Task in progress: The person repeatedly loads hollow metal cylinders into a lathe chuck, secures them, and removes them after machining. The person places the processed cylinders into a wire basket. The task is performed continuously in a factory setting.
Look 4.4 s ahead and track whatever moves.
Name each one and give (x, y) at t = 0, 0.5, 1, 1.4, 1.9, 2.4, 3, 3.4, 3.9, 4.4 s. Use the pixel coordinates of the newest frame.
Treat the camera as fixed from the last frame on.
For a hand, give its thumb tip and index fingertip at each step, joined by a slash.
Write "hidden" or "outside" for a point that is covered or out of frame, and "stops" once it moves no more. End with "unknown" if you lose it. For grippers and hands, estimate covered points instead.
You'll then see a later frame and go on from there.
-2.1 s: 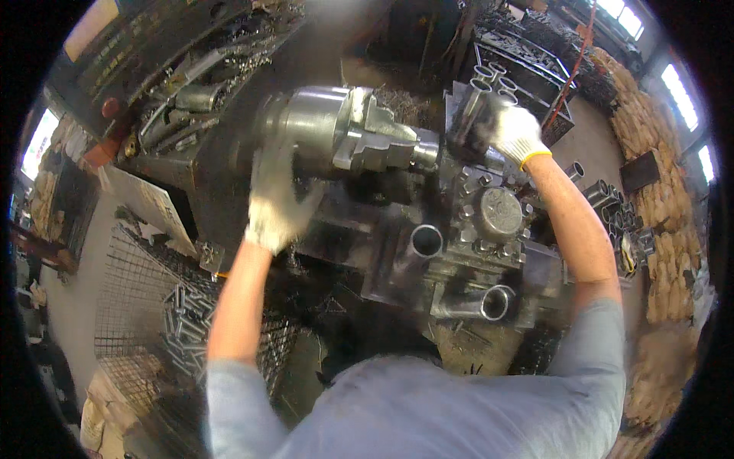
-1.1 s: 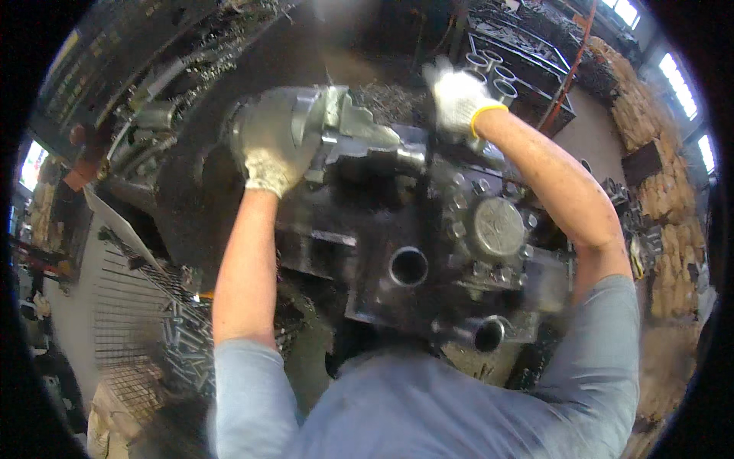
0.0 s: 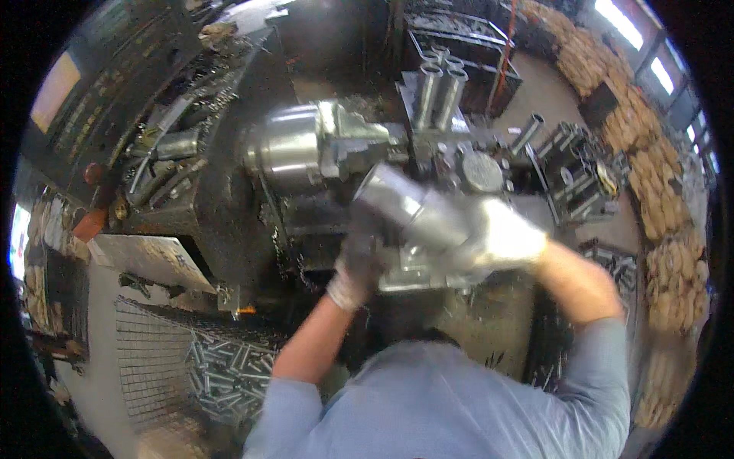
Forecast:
hollow steel cylinder: (407, 204) (407, 299) (457, 278) (359, 288) (360, 267) (410, 116) (401, 144) stops
split steel clamping sleeve: (437, 221) (413, 301) (410, 286) (407, 274) (375, 261) (421, 118) hidden hidden hidden hidden
left hand: (388, 225)/(373, 193) (366, 272)/(384, 261) (458, 284)/(444, 259) (313, 262)/(352, 256) (312, 250)/(345, 232) (360, 231)/(353, 218) (227, 329)/(240, 326) (225, 325)/(236, 322) (185, 281)/(169, 272) (150, 155)/(126, 134)
right hand: (443, 257)/(446, 228) (428, 328)/(423, 320) (474, 282)/(475, 244) (434, 292)/(437, 274) (385, 280)/(388, 268) (443, 131)/(431, 106) (417, 166)/(424, 153) (415, 157)/(405, 148) (444, 97)/(434, 85) (554, 248)/(548, 232)

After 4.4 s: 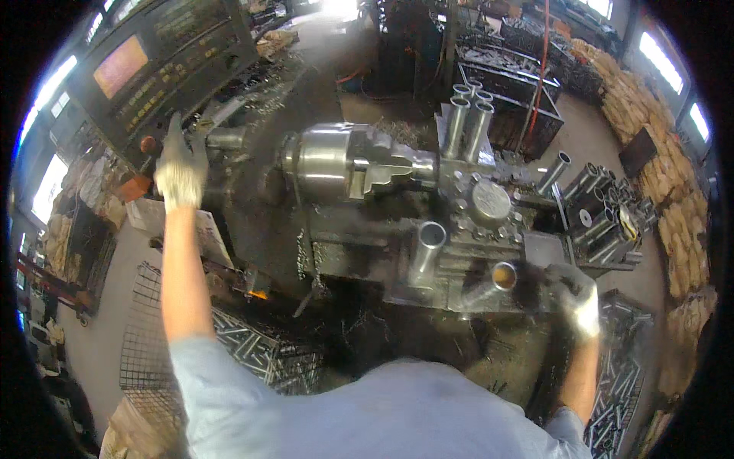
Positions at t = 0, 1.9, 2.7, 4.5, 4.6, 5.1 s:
hollow steel cylinder: (489, 287) (489, 287) (489, 287) (489, 287) (489, 287) outside
left hand: (200, 143)/(182, 121) outside unknown
right hand: (557, 284)/(553, 269) outside unknown

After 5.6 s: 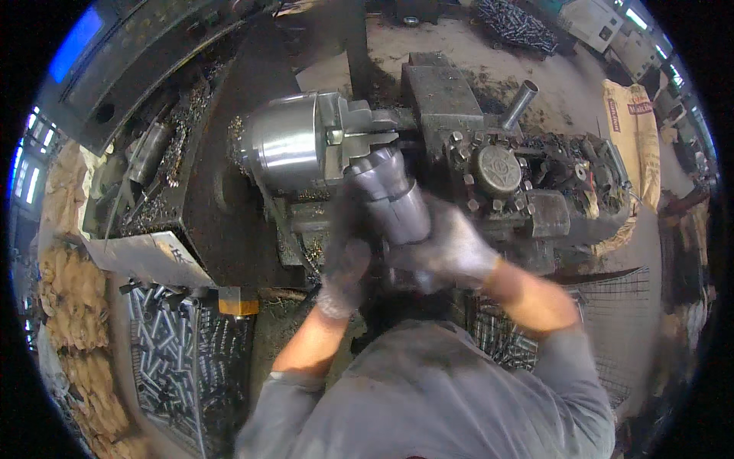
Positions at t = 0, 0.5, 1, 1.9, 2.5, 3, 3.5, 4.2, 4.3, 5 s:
hollow steel cylinder: (390, 193) (408, 132) (399, 124) (409, 132) hidden hidden hidden hidden hidden hidden
left hand: (358, 233)/(357, 190) (296, 319)/(298, 316) (235, 320)/(246, 319) (230, 55)/(192, 31) (344, 429)/(341, 430) outside outside outside outside outside
right hand: (389, 250)/(400, 194) (435, 155)/(426, 136) (408, 143)/(394, 119) (463, 302)/(455, 280) (360, 361)/(352, 354) outside outside outside outside outside

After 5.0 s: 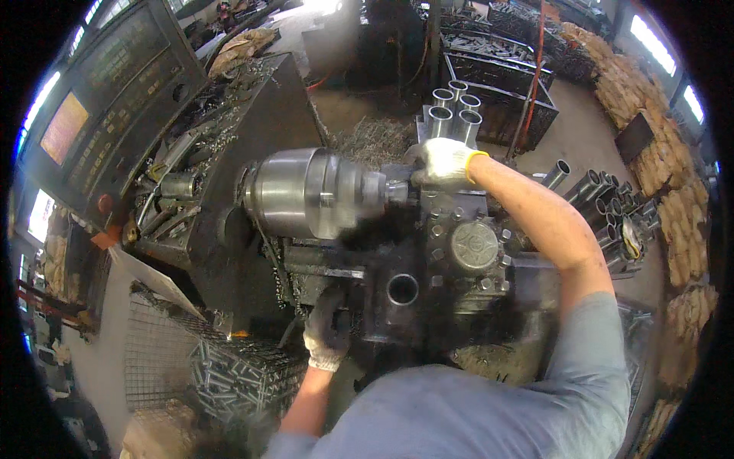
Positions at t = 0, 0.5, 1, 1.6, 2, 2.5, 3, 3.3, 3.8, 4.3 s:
hollow steel cylinder: (397, 188) (389, 192) (391, 245) (395, 343) (467, 323) (458, 335) stops
hollow steel cylinder: (401, 293) (401, 293) (401, 293) (401, 293) (403, 283) (311, 319) (378, 180) (403, 187) (395, 189) (396, 194)
split steel clamping sleeve: hidden hidden (422, 247) (365, 344) (367, 328) (371, 302) (407, 178) hidden hidden hidden
left hand: (346, 310)/(343, 295) (352, 360)/(347, 353) (353, 341)/(356, 320) (345, 322)/(368, 319) (414, 291)/(392, 258) (275, 290)/(318, 282) (314, 203)/(308, 161) (317, 185)/(316, 141) (230, 342)/(241, 343) (230, 336)/(222, 333)
right hand: (416, 179)/(414, 162) (405, 215)/(402, 199) (439, 270)/(447, 233) (406, 375)/(408, 360) (448, 350)/(459, 335) (368, 319)/(376, 307) (429, 200)/(420, 163) (430, 212)/(433, 197) (413, 212)/(419, 199) (485, 189)/(488, 162)

